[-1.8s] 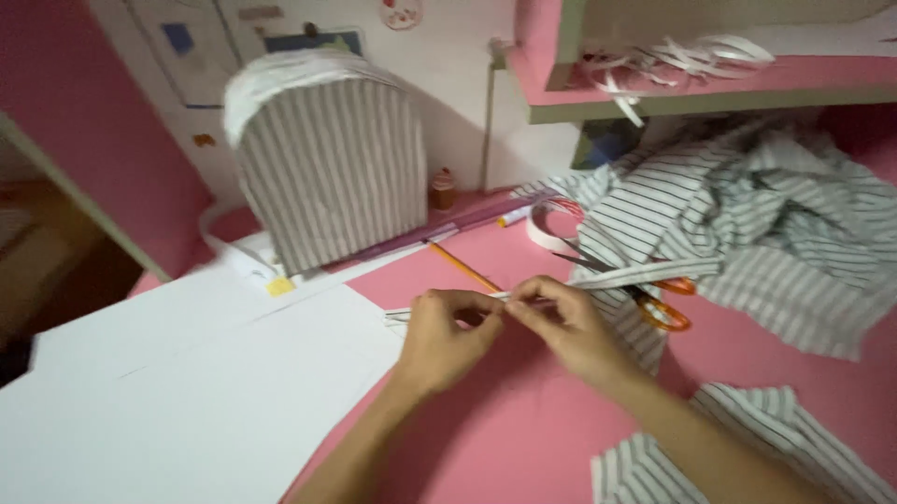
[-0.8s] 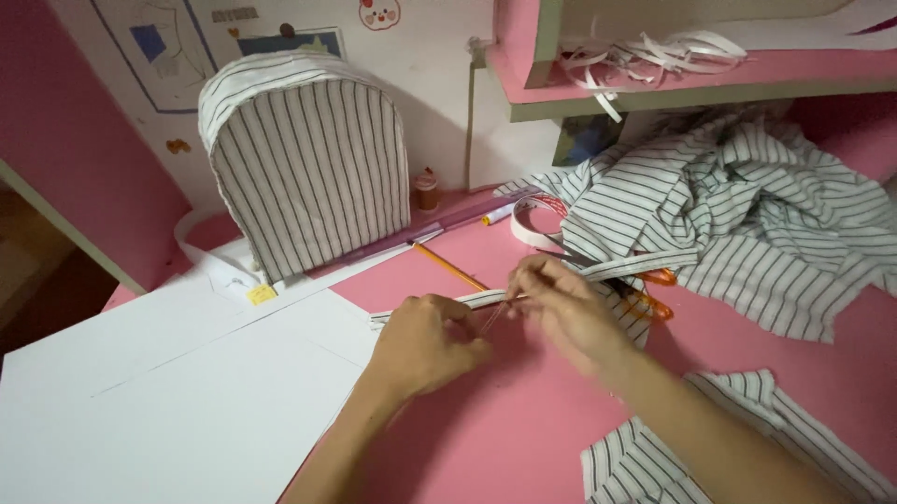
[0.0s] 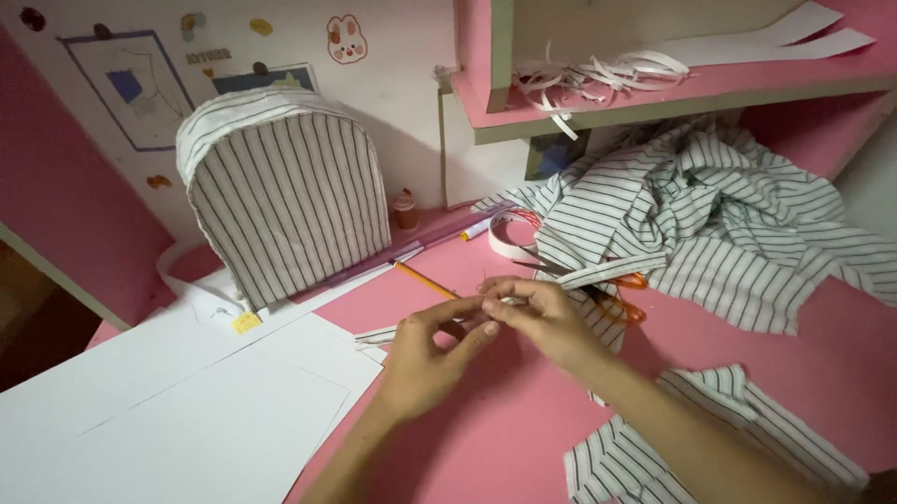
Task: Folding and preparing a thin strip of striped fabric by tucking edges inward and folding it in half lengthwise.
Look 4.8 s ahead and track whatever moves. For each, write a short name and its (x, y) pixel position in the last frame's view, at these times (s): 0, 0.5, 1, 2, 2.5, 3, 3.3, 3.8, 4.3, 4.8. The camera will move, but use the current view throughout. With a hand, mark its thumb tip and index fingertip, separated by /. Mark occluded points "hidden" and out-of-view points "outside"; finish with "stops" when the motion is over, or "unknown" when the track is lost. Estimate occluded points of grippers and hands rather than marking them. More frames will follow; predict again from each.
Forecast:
thin striped fabric strip: (507, 298) (499, 302) (512, 299) (427, 264) (458, 297) (458, 323) (483, 330) (499, 331) (476, 322) (475, 326)
sewing needle with thread: (486, 284) (525, 257) hidden hidden hidden hidden hidden hidden hidden (490, 321)
orange pencil: (436, 287) (436, 287) (436, 287) (440, 320) (445, 317) (431, 314) stops
left hand: (491, 323)/(495, 305) (497, 337)/(490, 357) (440, 311)/(438, 279) (382, 289)/(386, 305) (389, 318)/(379, 344) (414, 343)/(426, 323) (439, 349)/(449, 325) (469, 354)/(476, 345) (457, 340)/(464, 330) (455, 340)/(461, 333)
right hand: (487, 302)/(483, 304) (534, 257)/(532, 260) (597, 230)/(595, 230) (584, 234)/(581, 234) (602, 218)/(597, 221) (503, 289)/(498, 287) (521, 277)/(519, 284) (563, 246)/(559, 249) (489, 326)/(488, 326) (493, 335)/(499, 334)

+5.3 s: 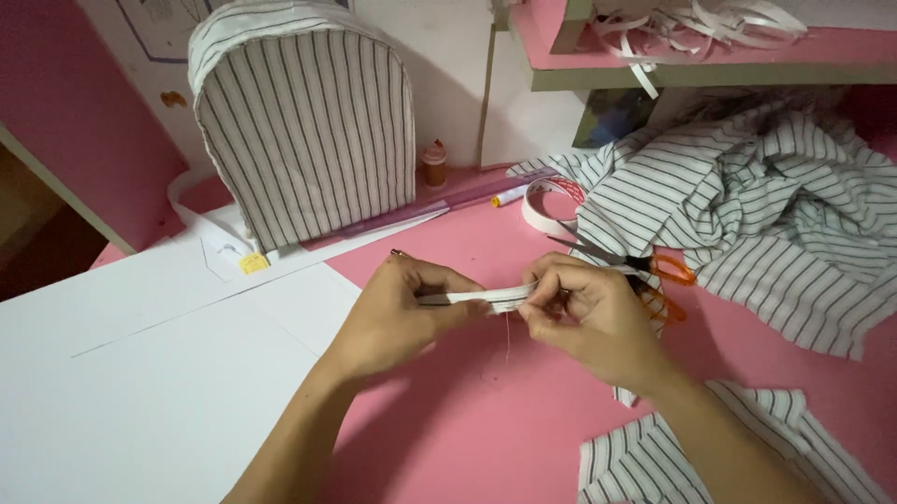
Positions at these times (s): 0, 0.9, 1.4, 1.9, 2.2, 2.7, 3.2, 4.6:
thin striped fabric strip: (505, 297) (509, 296) (514, 274) (484, 254) stops
sewing needle with thread: (524, 300) (516, 302) (514, 287) (541, 257) hidden hidden hidden hidden
left hand: (473, 318)/(491, 305) (493, 300)/(504, 307) (494, 277)/(509, 285) (463, 273)/(465, 249) (518, 306)/(528, 293) (524, 298)/(521, 295) (488, 278)/(498, 267) (645, 0)/outside
right hand: (523, 317)/(533, 318) (522, 301)/(532, 307) (520, 294)/(529, 290) (541, 260)/(533, 265) (539, 268)/(533, 275) (524, 276)/(524, 283) (539, 255)/(524, 262) (542, 252)/(535, 269)

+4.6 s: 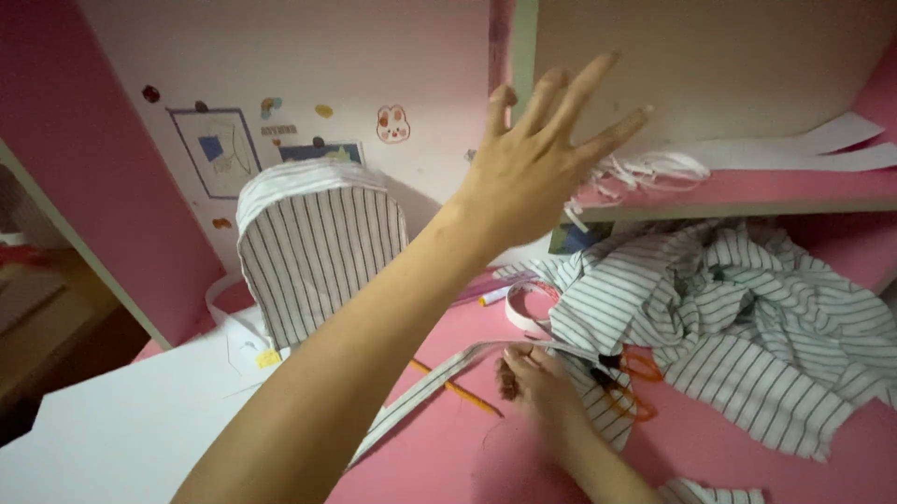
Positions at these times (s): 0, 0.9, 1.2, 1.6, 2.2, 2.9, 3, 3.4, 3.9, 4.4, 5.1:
thin striped fabric strip: (469, 353) (469, 353) (469, 353) (469, 349) (479, 386) (488, 387) (488, 387) (489, 383) (497, 375) (495, 361) (485, 355)
sewing needle with thread: hidden (508, 352) (548, 334) (597, 313) (476, 385) (491, 399) (491, 398) (490, 395) (490, 387) hidden hidden
left hand: (552, 177)/(638, 115) (499, 396)/(503, 400) (489, 411)/(496, 402) (422, 388)/(419, 384) (453, 406)/(464, 402) (446, 409)/(457, 408) (446, 410)/(458, 409) (448, 406)/(464, 401) (460, 405)/(477, 393) (460, 389)/(470, 375) (446, 375)/(453, 373)
right hand: (508, 352)/(501, 368) (504, 336)/(501, 341) (525, 333)/(522, 337) (593, 317)/(592, 321) (489, 389)/(490, 388) (499, 407)/(503, 412) (499, 407)/(503, 411) (498, 407)/(504, 410) (492, 396)/(502, 402) (491, 378)/(491, 371) (498, 360)/(494, 358)

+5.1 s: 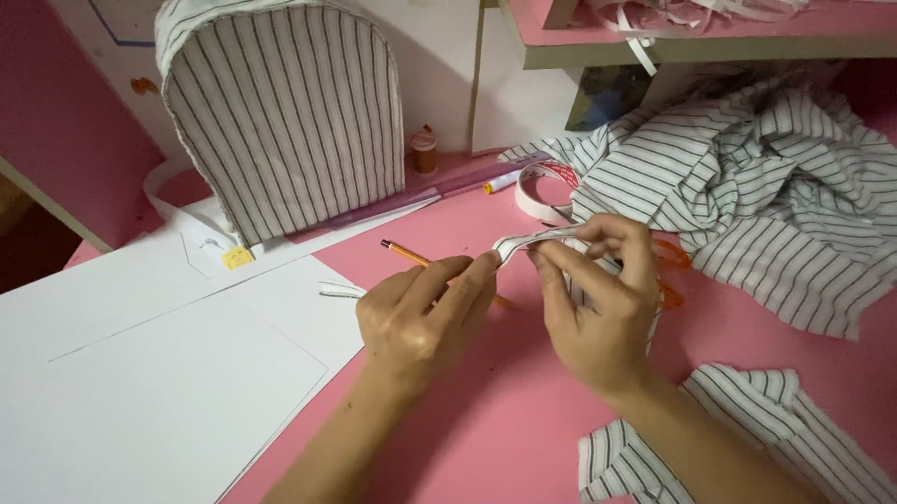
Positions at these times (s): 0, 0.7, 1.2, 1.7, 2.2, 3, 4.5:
left hand: (476, 267)/(487, 263) (477, 262)/(491, 267) (480, 276)/(499, 272) (502, 264)/(508, 256) (506, 263)/(514, 262) (500, 266)/(508, 268) (497, 264)/(515, 263)
right hand: (542, 246)/(539, 244) (534, 263)/(513, 260) (523, 276)/(505, 270) (520, 260)/(513, 254) (525, 253)/(511, 258) (531, 257)/(526, 257) (505, 261)/(497, 267)

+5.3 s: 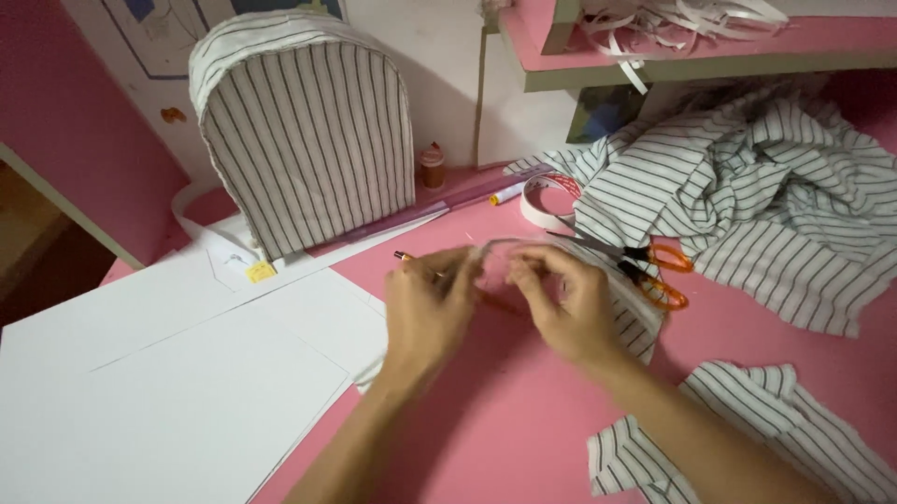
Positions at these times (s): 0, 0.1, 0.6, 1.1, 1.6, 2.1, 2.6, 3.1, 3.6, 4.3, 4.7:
thin striped fabric strip: (491, 245) (470, 231) (516, 275) (506, 307) (479, 273) (464, 254) (430, 217) (492, 281) (411, 226) (518, 298) (522, 299)
sewing needle with thread: hidden hidden hidden hidden hidden hidden (520, 310) (574, 231) (558, 226) (530, 254) (530, 253)
left hand: (477, 261)/(485, 251) (452, 250)/(461, 241) (498, 284)/(506, 275) (487, 323)/(498, 320) (437, 302)/(451, 290) (413, 287)/(429, 281) (437, 240)/(449, 252) (485, 279)/(501, 290) (389, 249)/(399, 241) (500, 311)/(512, 310) (527, 314)/(518, 315)
right hand: (513, 265)/(506, 260) (532, 263)/(529, 247) (525, 262)/(518, 264) (655, 185)/(653, 190) (661, 192)/(656, 196) (643, 206)/(637, 202) (531, 299)/(519, 298) (586, 246)/(581, 241) (584, 244)/(573, 236) (537, 257)/(530, 266) (540, 260)/(536, 269)

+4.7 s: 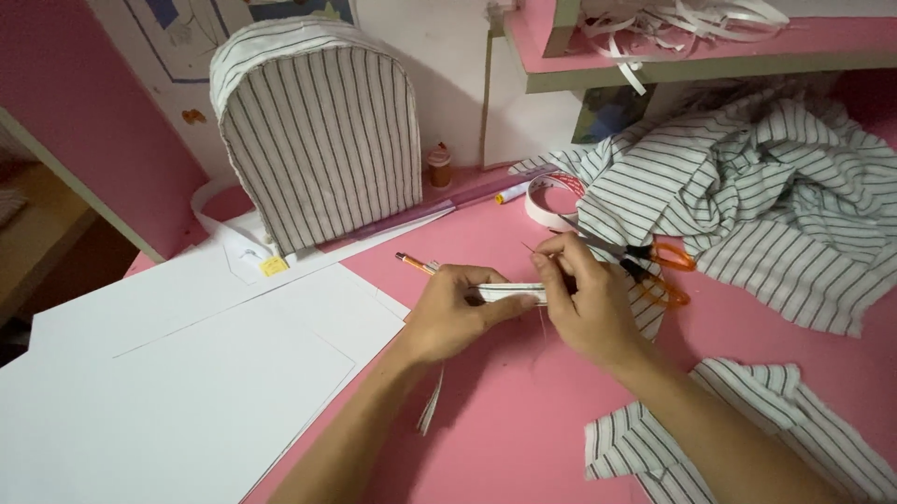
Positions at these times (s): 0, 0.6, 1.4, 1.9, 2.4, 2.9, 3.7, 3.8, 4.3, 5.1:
thin striped fabric strip: (521, 293) (528, 283) (522, 279) (522, 280) (521, 279) (523, 277) (534, 267) (535, 267) (522, 251) (529, 254)
sewing needle with thread: (530, 249) (533, 246) (531, 274) (531, 275) (530, 275) (532, 271) hidden hidden hidden hidden
left hand: (526, 307)/(517, 309) (513, 295)/(520, 298) (514, 284)/(521, 270) (513, 283)/(522, 271) (517, 280)/(526, 270) (516, 280)/(528, 269) (524, 285)/(531, 285) (529, 289)/(535, 285) (498, 268)/(517, 268) (497, 284)/(516, 271)
right hand: (539, 255)/(536, 264) (538, 249)/(537, 252) (538, 285)/(533, 297) (538, 292)/(544, 308) (540, 300)/(548, 315) (541, 294)/(547, 310) (541, 271)/(534, 261) (543, 274)/(536, 267) (527, 279)/(516, 259) (526, 270)/(528, 265)

